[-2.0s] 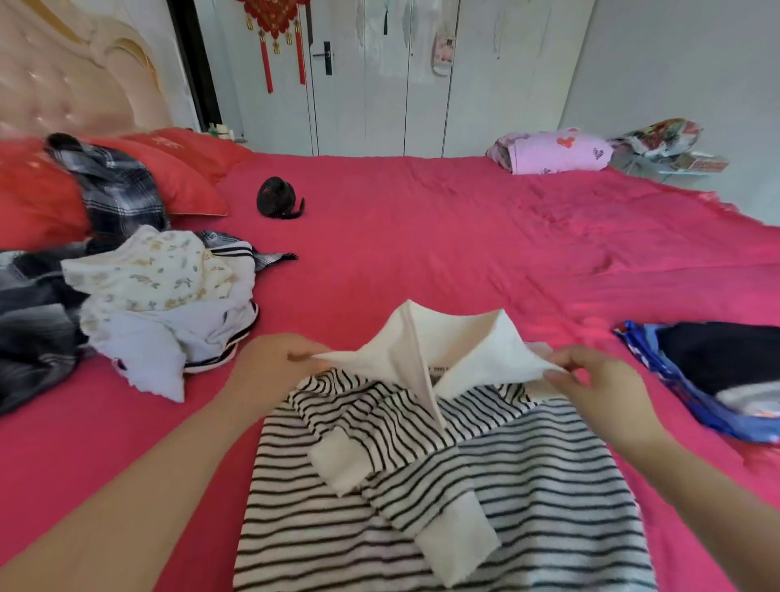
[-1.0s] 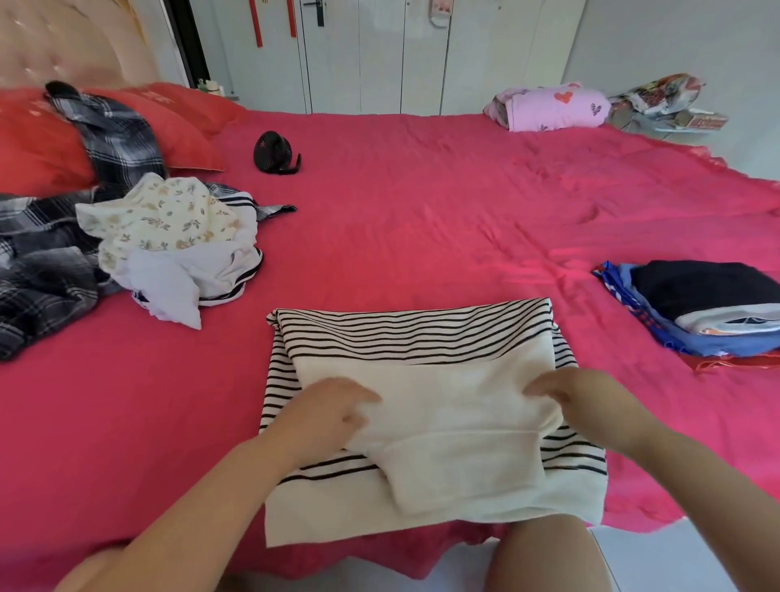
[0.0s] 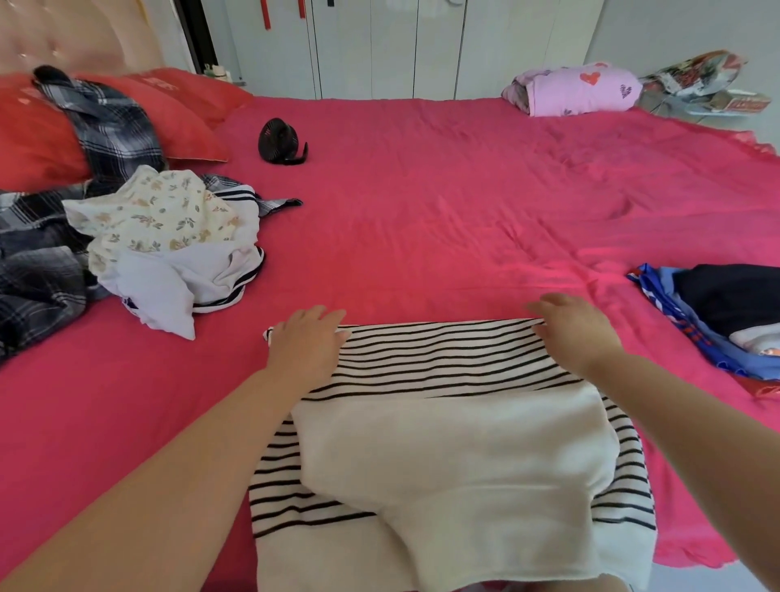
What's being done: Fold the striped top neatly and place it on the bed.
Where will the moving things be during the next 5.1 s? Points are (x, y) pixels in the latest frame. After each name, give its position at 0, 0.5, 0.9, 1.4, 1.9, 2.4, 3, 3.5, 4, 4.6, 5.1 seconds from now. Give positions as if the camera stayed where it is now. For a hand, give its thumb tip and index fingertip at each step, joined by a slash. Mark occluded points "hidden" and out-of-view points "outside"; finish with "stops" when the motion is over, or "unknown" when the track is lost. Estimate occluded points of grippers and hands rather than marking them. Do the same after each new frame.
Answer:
black-and-white striped top: (451, 446) (442, 379) (438, 382) (436, 389) (434, 389) (427, 390) (419, 389) (419, 389) (388, 362) (340, 383) (358, 383)
left hand: (344, 325)/(342, 302) (341, 264)/(329, 257) (362, 341)/(340, 306) (324, 365)/(335, 342) (433, 431)/(417, 368) (494, 418)/(479, 373) (617, 496)/(586, 414) (607, 438)/(593, 390) (378, 381)/(393, 362) (252, 457)/(248, 406) (336, 363)/(328, 324)
right hand: (538, 322)/(527, 299) (525, 270)/(529, 255) (512, 347)/(517, 313) (559, 383)/(541, 371) (509, 400)/(505, 368) (554, 377)/(577, 350) (551, 320)/(569, 304) (561, 318)/(560, 291) (429, 234)/(424, 199) (333, 346)/(333, 313) (365, 344)/(372, 314)

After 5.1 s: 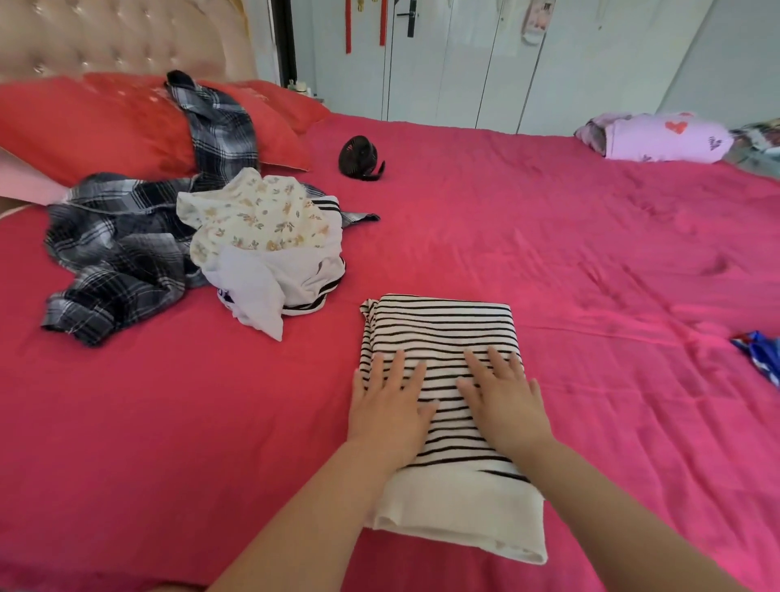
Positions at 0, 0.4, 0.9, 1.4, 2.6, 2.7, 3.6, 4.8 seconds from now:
black-and-white striped top: (447, 415) (440, 398) (447, 413) (470, 418) (481, 411) (481, 411) (642, 371) (676, 278)
left hand: (428, 391)/(420, 349) (412, 401)/(403, 362) (395, 384)/(344, 361) (400, 383)/(395, 386) (372, 372)/(328, 348) (375, 386)/(320, 373) (524, 324)/(511, 312) (647, 272)/(638, 251)
right hand: (459, 376)/(464, 345) (435, 386)/(444, 356) (488, 400)/(511, 372) (514, 401)/(531, 386) (569, 396)/(579, 411) (560, 369)/(561, 391) (730, 351)/(742, 365) (711, 274)/(712, 266)

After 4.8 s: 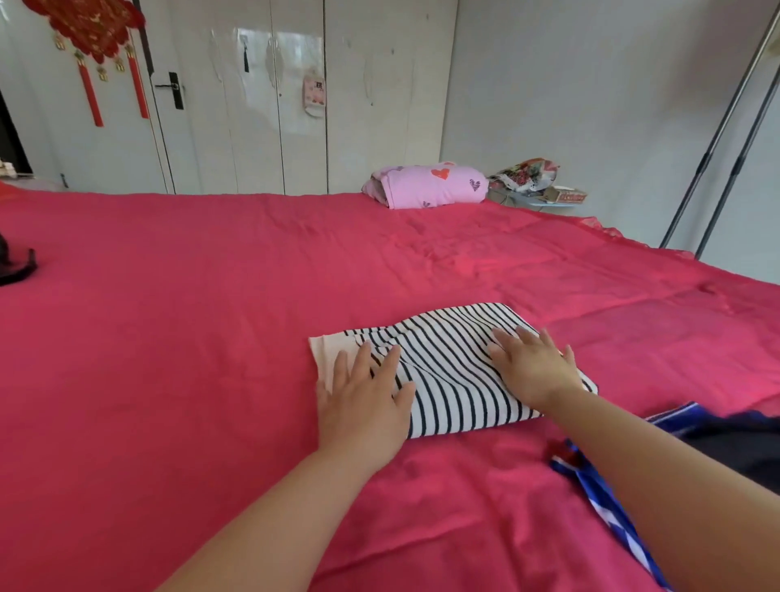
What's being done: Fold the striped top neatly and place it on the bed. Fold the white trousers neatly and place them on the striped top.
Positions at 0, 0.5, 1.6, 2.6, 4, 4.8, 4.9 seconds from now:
left hand: (406, 373)/(391, 336) (391, 407)/(378, 372) unknown
right hand: (494, 343)/(494, 328) (485, 380)/(482, 380) unknown

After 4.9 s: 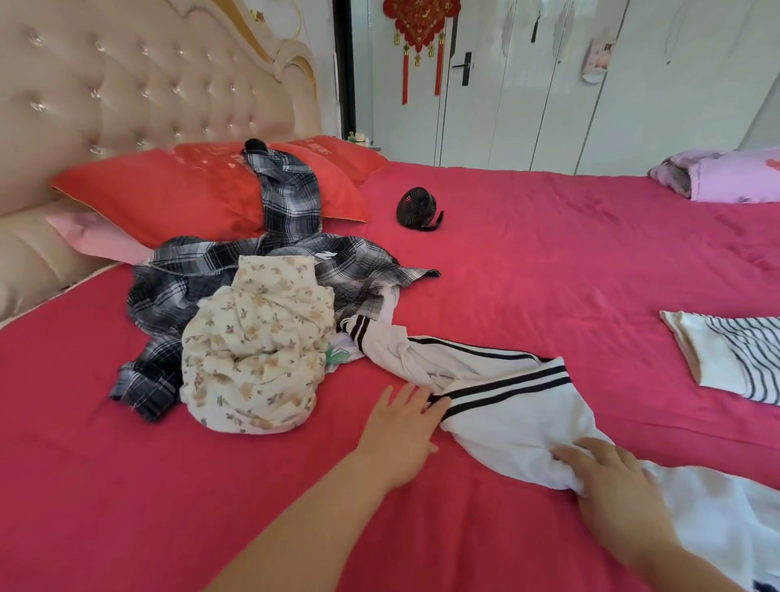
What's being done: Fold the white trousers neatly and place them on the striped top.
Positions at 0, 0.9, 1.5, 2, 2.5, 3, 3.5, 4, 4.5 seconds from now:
white trousers with black side stripes: (542, 430) (651, 491) (582, 588) (748, 566) (664, 498) (676, 516) (642, 521) (609, 568) (561, 550)
left hand: (434, 438)/(446, 386) (563, 370)/(605, 270) (467, 533)/(471, 479) (618, 437)/(622, 422) (553, 350)/(516, 299) (534, 514)/(525, 502) (439, 378)/(433, 398) (436, 562)/(429, 544) (394, 464)/(386, 414)
right hand: (579, 474)/(546, 434) outside/(676, 564) (544, 458)/(558, 433) outside (748, 373)/(726, 327) outside/(685, 543) (778, 529)/(751, 519) outside (632, 543)/(614, 535)

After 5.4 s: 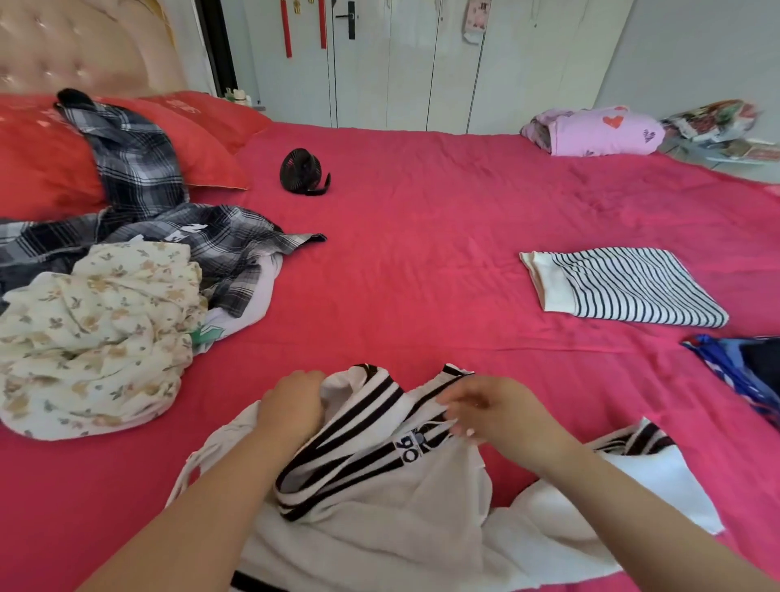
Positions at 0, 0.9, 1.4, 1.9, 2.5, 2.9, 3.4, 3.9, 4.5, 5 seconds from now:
white trousers with black side stripes: (420, 500) (436, 440) (399, 413) (472, 391) (426, 373) (421, 404) (437, 425) (439, 412) (457, 413) (445, 417)
left hand: (320, 389)/(318, 385) (330, 320)/(324, 291) (473, 375)/(484, 339) (478, 296)/(480, 302) (523, 361)/(514, 334) (572, 459)/(550, 413) (511, 364)/(504, 359) (559, 503)/(550, 457) (542, 504)/(509, 509) (533, 497)/(574, 488)
right hand: (450, 407)/(430, 403) (579, 343)/(592, 327) (615, 381)/(609, 357) (665, 317)/(661, 321) (668, 371)/(662, 344) (631, 465)/(607, 435) outside (655, 485)/(663, 440) outside (776, 471)/(736, 432)

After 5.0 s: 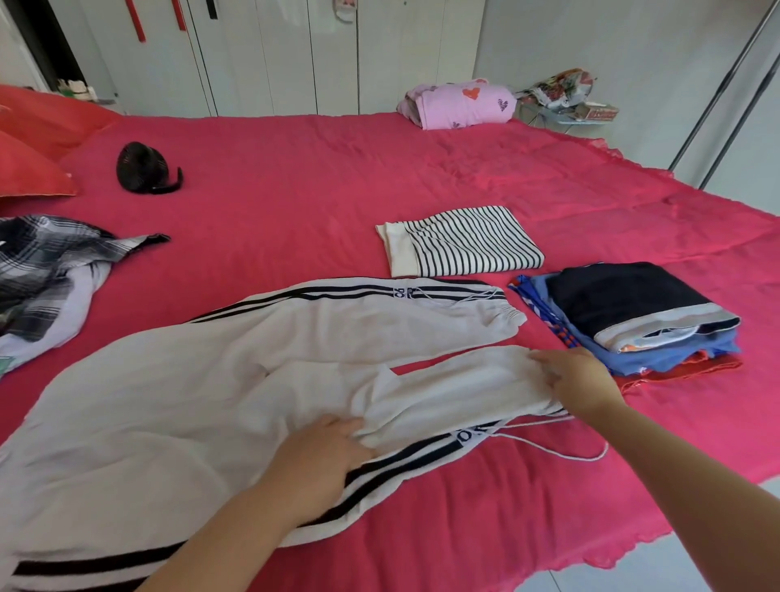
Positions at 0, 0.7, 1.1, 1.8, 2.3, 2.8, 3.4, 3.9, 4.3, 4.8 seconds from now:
white trousers with black side stripes: (268, 397) (329, 411) (298, 401) (302, 401) (266, 425) (239, 412) (198, 391) (242, 393) (217, 406) (254, 410)
left hand: (350, 451)/(391, 433) (334, 345)/(329, 347) (436, 453)/(432, 393) (233, 404)/(235, 371) (19, 363)/(35, 348) (125, 397)/(131, 408) (33, 325)/(7, 301) (70, 515)/(106, 443) outside (63, 536)/(97, 458)
right hand: (556, 376)/(533, 352) (573, 354)/(568, 339) (506, 387)/(502, 366) (391, 417)/(382, 385) (223, 368)/(215, 351) (164, 338)/(142, 326) (135, 314)/(129, 281) (78, 514)/(105, 459) (30, 509)/(51, 505) (125, 538)/(121, 480)

